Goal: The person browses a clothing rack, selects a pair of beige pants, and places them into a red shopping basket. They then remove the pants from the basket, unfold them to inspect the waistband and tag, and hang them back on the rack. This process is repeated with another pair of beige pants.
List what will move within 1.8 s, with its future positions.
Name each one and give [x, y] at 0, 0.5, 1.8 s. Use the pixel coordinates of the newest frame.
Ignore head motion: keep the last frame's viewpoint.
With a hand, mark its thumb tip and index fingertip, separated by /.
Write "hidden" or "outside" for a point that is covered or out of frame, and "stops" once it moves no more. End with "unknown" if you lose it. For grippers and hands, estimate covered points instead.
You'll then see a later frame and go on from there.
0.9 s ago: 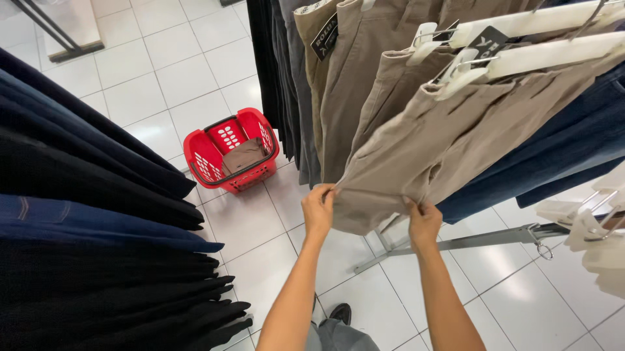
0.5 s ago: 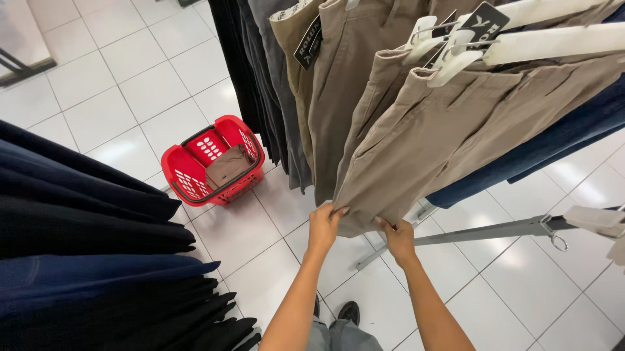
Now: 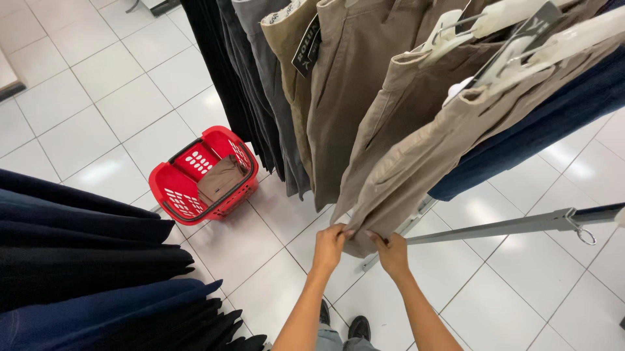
beige pants on a white hanger: [425, 161] [421, 137] [387, 185]
left hand: [345, 232]/[348, 226] [342, 226]/[343, 225] [356, 223]/[353, 233]
right hand: [372, 233]/[376, 243] [371, 230]/[378, 245] [388, 215]/[391, 233]

